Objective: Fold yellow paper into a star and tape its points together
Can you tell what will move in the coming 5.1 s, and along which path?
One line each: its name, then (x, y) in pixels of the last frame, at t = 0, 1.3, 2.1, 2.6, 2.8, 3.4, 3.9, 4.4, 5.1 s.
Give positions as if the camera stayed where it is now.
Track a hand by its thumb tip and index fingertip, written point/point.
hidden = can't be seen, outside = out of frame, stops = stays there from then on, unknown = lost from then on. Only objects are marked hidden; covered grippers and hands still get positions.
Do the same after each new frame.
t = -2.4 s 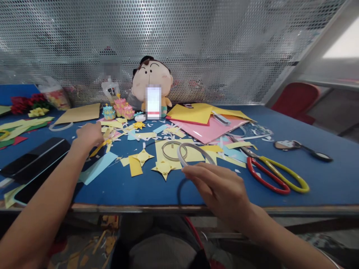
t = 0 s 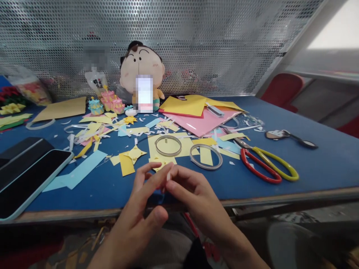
yellow paper star: (163, 164) (164, 167) (165, 171) (164, 172) (163, 172) (160, 171) (159, 178) (159, 173) (155, 180)
short white tape strip: (169, 177) (167, 169) hidden hidden hidden hidden hidden hidden hidden
left hand: (164, 206)/(170, 166) (161, 171)/(166, 152) (163, 174)/(170, 165) (167, 172)/(168, 177) (164, 171)/(166, 179) (164, 170)/(164, 181) (165, 173)/(160, 184) (164, 169)/(163, 178) (160, 171)/(155, 182)
right hand: (162, 182)/(161, 186) (172, 170)/(171, 178) (172, 169)/(173, 177) (171, 172)/(175, 181) (170, 171)/(175, 180) (171, 169)/(167, 176) (174, 177)/(164, 186) (171, 169)/(162, 172) (169, 176)/(158, 184)

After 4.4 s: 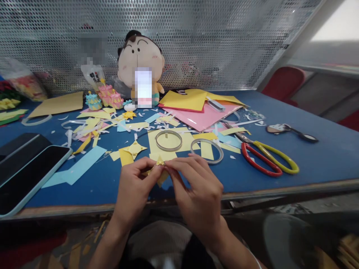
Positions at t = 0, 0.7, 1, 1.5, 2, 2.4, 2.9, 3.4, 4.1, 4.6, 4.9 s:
white tape roll: (207, 151) (207, 151) (207, 151) (207, 151) (207, 151) (207, 151) (207, 151) (207, 151) (184, 148) (186, 150) (188, 154)
yellow paper star: (160, 168) (155, 175) (156, 176) (156, 174) (163, 168) (163, 167) (165, 166) (163, 165) stops
left hand: (165, 164)/(163, 173) (160, 166)/(156, 177) (162, 165)/(157, 178) (162, 166)/(160, 178) (161, 162)/(163, 164) (164, 165)/(166, 155) (163, 166)/(167, 156) (161, 167)/(165, 157) (166, 172)/(183, 155) (163, 170)/(173, 167) (171, 170)/(173, 179)
right hand: (171, 164)/(163, 167) (169, 171)/(159, 179) (169, 172)/(159, 181) (171, 175)/(162, 183) (173, 191)/(164, 197) (173, 174)/(165, 169) (173, 169)/(178, 166) (172, 164)/(174, 172) (185, 163)/(181, 167) (184, 169)/(170, 165) (184, 171)/(170, 173)

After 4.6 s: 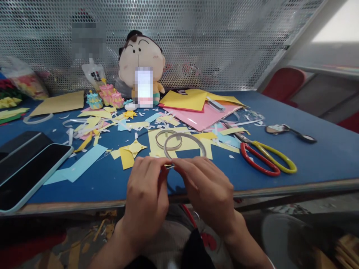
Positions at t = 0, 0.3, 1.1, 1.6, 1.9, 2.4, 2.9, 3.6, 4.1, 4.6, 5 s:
white tape roll: (185, 149) (187, 152) (197, 154) stops
yellow paper star: (165, 161) (165, 161) (165, 161) (165, 161) (161, 164) (158, 164) (163, 165) (164, 168) (165, 170) (163, 168) (162, 167)
short white tape strip: hidden hidden (171, 149) (187, 162) (184, 158) (170, 168) (165, 170) (166, 170) hidden hidden hidden
left hand: (162, 168)/(173, 165) (171, 168)/(173, 176) (156, 162)/(172, 147) (154, 153)/(153, 144) (157, 160)/(158, 138) (155, 162)/(155, 140) (161, 167)/(161, 147) (161, 168)/(161, 148) (164, 170)/(163, 148) (161, 167)/(156, 155) (164, 165)/(156, 152)
right hand: (183, 167)/(170, 163) (184, 169)/(170, 171) (178, 158)/(173, 151) (188, 165)/(189, 176) (186, 162)/(184, 172) (175, 170)/(178, 183) (170, 172)/(173, 184) (173, 170)/(175, 181) (174, 167)/(176, 177) (172, 164)/(173, 172) (173, 166)/(169, 167)

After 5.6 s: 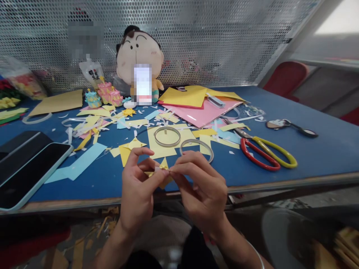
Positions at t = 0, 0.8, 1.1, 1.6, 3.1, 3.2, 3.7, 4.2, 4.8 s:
yellow paper star: (163, 171) (160, 163) (156, 163) (156, 160) (149, 165) (152, 164) (156, 166) (158, 168) (163, 168)
left hand: (170, 167)/(153, 154) (160, 163)/(143, 150) (156, 161)/(140, 149) (156, 159)/(144, 147) (157, 163)/(141, 147) (158, 164)/(141, 148) (160, 167)/(146, 151) (157, 168)/(154, 164) (159, 174)/(164, 173)
right hand: (177, 168)/(170, 183) (169, 166)/(176, 149) (179, 163)/(177, 167) (170, 169)/(160, 170) (172, 169)/(155, 158) (173, 168)/(156, 152) (165, 171)/(169, 156) (166, 173)/(172, 160) (170, 173)/(173, 165)

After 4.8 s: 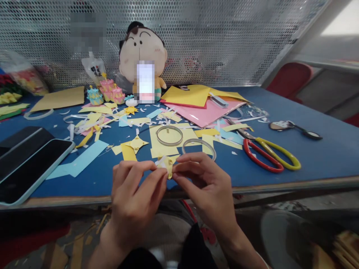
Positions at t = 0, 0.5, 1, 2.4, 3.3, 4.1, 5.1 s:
white tape roll: (199, 151) (199, 151) (199, 151) (200, 151) (194, 162) (186, 169) (189, 163)
yellow paper star: (166, 166) (168, 168) (169, 170) (155, 163) (155, 157) stops
left hand: (162, 172)/(167, 171) (163, 173)/(168, 173) (161, 173)/(169, 178) (152, 161)/(149, 145) (184, 177)/(192, 161) (174, 172)/(182, 166) (174, 173)/(180, 170)
right hand: (173, 171)/(176, 163) (175, 174)/(179, 171) (176, 175)/(182, 174) (195, 154)/(189, 152) (196, 164)/(193, 171) (190, 176)/(191, 183) (188, 170)/(178, 180)

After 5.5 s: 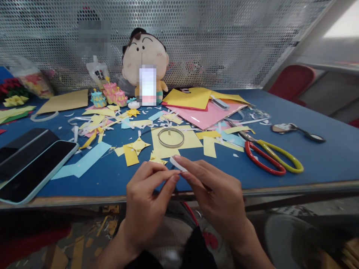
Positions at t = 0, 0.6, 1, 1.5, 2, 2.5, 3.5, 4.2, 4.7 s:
white tape roll: (189, 168) (188, 169) (187, 168) (202, 154) stops
short white tape strip: hidden hidden hidden (153, 157) (166, 162) (169, 156) (163, 164) (165, 168) (166, 168)
left hand: (175, 172)/(182, 173) (173, 178)/(184, 187) (169, 179)/(182, 184) (133, 161)/(163, 149) (174, 200)/(168, 148) (149, 158)/(142, 143) (162, 165)/(161, 148) (160, 164)/(159, 152) (161, 164)/(165, 157)
right hand: (187, 171)/(172, 170) (187, 182)/(173, 185) (188, 187)/(172, 184) (196, 153)/(188, 136) (164, 164)/(168, 170) (175, 158)/(175, 164) (168, 163)/(172, 170) (169, 167)/(172, 174) (168, 167)/(171, 174)

